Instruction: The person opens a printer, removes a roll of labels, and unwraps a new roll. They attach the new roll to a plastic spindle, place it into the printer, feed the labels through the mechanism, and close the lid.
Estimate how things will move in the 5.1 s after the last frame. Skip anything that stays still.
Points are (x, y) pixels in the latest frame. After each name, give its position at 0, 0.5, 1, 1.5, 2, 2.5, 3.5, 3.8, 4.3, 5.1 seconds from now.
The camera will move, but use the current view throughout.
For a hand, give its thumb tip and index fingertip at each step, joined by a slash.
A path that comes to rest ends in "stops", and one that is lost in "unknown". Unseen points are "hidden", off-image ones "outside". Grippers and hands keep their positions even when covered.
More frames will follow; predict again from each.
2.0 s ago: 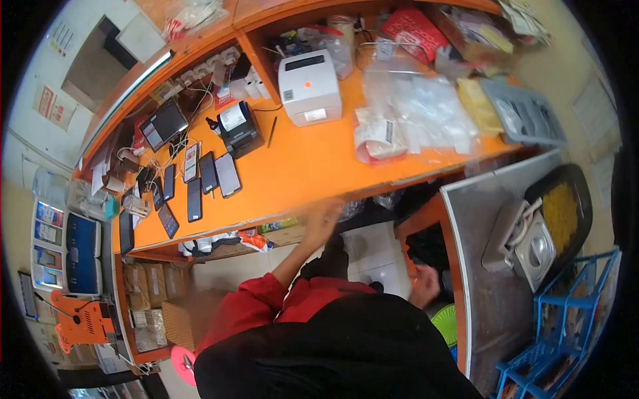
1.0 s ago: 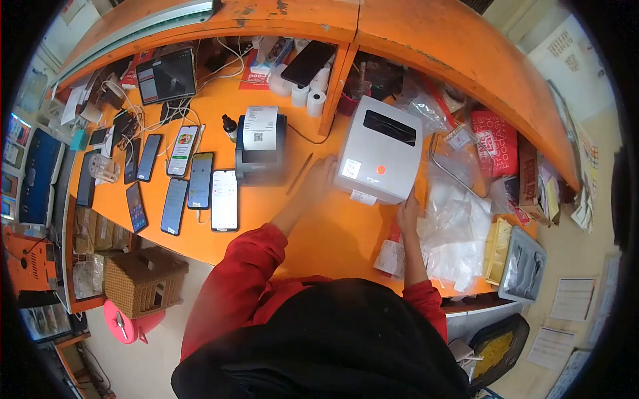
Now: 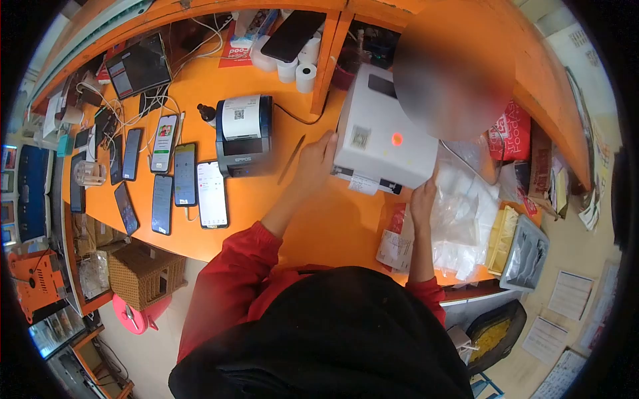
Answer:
black spindle with nearly empty label roll: hidden (379, 130) (379, 130) (379, 130) (379, 130) (379, 130) (379, 130) (368, 163) (367, 164) (447, 193)
left hand: (335, 137)/(334, 144) (347, 88)/(346, 108) (346, 91)/(345, 110) (345, 92)/(347, 111) (346, 101)/(345, 107) (358, 106)/(362, 102) (320, 154)/(319, 145) (337, 164)/(336, 139) (337, 160)/(338, 135) (368, 258)/(370, 222)
right hand: (425, 171)/(421, 163) (452, 129)/(436, 135) (450, 133)/(435, 135) (422, 155)/(423, 148) (397, 122)/(400, 113) (391, 123)/(396, 117) (386, 167)/(398, 152) (358, 168)/(369, 144) (353, 160)/(370, 150) (454, 170)/(452, 176)

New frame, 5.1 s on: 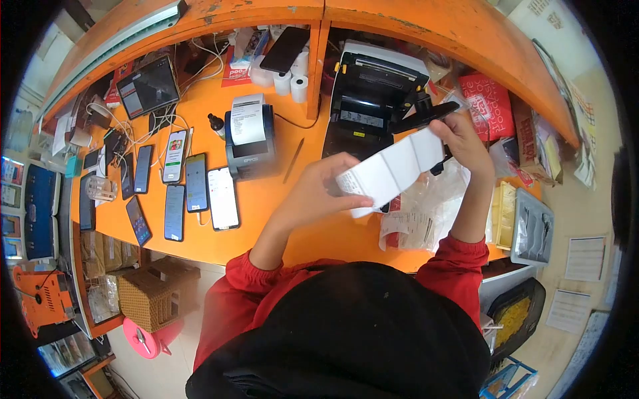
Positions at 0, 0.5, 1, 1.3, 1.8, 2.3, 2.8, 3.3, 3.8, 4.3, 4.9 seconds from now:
black spindle with nearly empty label roll: (427, 145) (433, 160) (312, 224) (294, 226) (289, 222) (293, 217) stops
small printed white label: (354, 187) (333, 210) (250, 240) (249, 242) (248, 238) (224, 232) (370, 307) outside outside hidden hidden
left hand: (370, 206)/(366, 176) (350, 221)/(347, 199) (253, 232)/(252, 228) (251, 233)/(249, 231) (249, 230)/(249, 229) (218, 222)/(220, 223) (378, 299)/(383, 297) outside outside (322, 365)/(325, 364) (238, 339)/(240, 337)
right hand: (427, 123)/(431, 135) (441, 136)/(438, 149) (311, 207)/(313, 215) (311, 213)/(321, 208) (248, 226)/(254, 226) (257, 201)/(266, 202) (376, 306)/(383, 298) outside outside outside (344, 338)/(340, 337)

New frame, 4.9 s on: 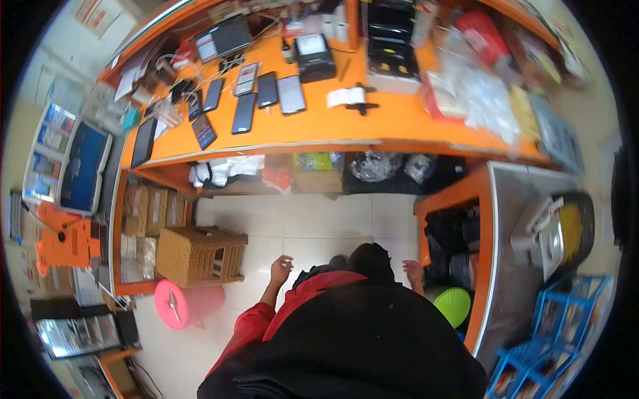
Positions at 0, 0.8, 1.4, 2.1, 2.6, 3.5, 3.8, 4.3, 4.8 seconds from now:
full white label roll: hidden hidden hidden hidden hidden (130, 99) (112, 118) (98, 139) (92, 149)
clear plastic wrapper: hidden hidden hidden hidden hidden (137, 90) (113, 111) (96, 131) (86, 134)
left hand: (290, 261)/(292, 259) (235, 245)/(244, 251) (194, 246)/(192, 246) (154, 217)/(156, 218) (116, 168)/(116, 167) (132, 103)/(125, 96) (114, 121)/(108, 113) (102, 138)/(94, 136) (97, 150)/(86, 149)
right hand: (408, 261)/(402, 262) (224, 187)/(231, 188) (151, 66)/(155, 50) (164, 55)/(170, 54) (168, 43)/(172, 39) (121, 72)/(123, 66) (106, 112)/(108, 106) (87, 126)/(92, 129) (81, 127)/(85, 127)

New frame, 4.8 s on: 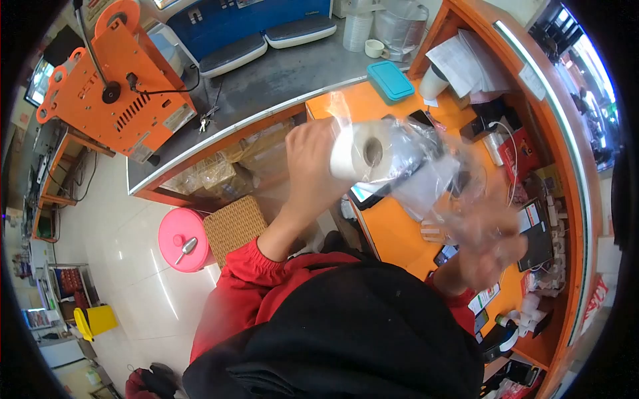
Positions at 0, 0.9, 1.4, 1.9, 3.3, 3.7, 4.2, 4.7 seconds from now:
full white label roll: (359, 152) (342, 229) (363, 218) (414, 224) outside outside (498, 360) (488, 343)
full white label roll: hidden (335, 278) (297, 258) (333, 253) (458, 95) (419, 97) stops
printed receipt with QR code: (510, 339) (510, 339) (510, 339) (510, 339) (510, 339) (510, 339) (510, 339) (529, 357)
left hand: (362, 166)/(348, 124) (301, 259)/(374, 229) (319, 241)/(383, 226) (402, 245)/(417, 240) (480, 125)/(482, 106) (493, 110)/(494, 104) (488, 373)/(502, 347) (489, 352)/(490, 330)
right hand: (480, 247)/(472, 232) (428, 194)/(433, 181) (451, 209)/(449, 216) (490, 245)/(498, 234) outside outside (511, 352)/(511, 348) (529, 365)/(529, 362)

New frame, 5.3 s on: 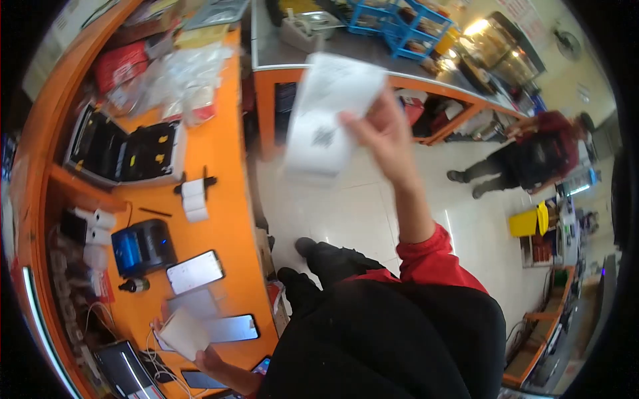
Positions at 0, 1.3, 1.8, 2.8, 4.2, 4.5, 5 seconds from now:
full white label roll: (186, 333) (458, 91) (462, 56) (411, 69) (275, 23) (266, 35) (251, 46)
printed receipt with QR code: (329, 118) (507, 138) hidden hidden hidden hidden hidden
left hand: (204, 352)/(166, 320) (453, 78)/(451, 83) (466, 53)/(452, 50) (428, 63)/(384, 59) (293, 11)/(252, 4) (286, 24)/(242, 17) (273, 34)/(225, 30)
right hand: (345, 115)/(352, 78) (516, 129)/(523, 132) (471, 57)/(467, 52) (421, 75)/(414, 63) (289, 26)/(272, 16) (274, 37)/(260, 28) (264, 45)/(256, 38)

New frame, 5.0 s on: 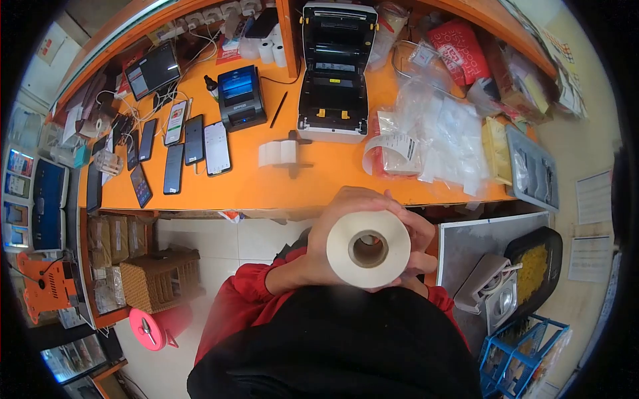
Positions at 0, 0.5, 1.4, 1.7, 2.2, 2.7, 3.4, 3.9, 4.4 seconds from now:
full white label roll: (367, 249) (337, 191) (355, 207) (340, 214) (349, 222) (340, 228) (332, 236) (325, 249) (330, 235)
left hand: (396, 284)/(382, 209) (366, 241)/(326, 141) (374, 257)/(369, 166) (385, 254)/(329, 169) (373, 235)/(327, 219) (367, 248)/(309, 237) (349, 249)/(336, 287) (348, 261)/(315, 306) (356, 255)/(292, 289)
right hand: (375, 269)/(396, 255) (360, 228)/(376, 208) (385, 234)/(395, 227) (438, 202)/(422, 156) (389, 222)/(357, 201) (376, 235)/(354, 207) (375, 238)/(376, 227) (363, 247)/(367, 239) (384, 238)/(375, 233)

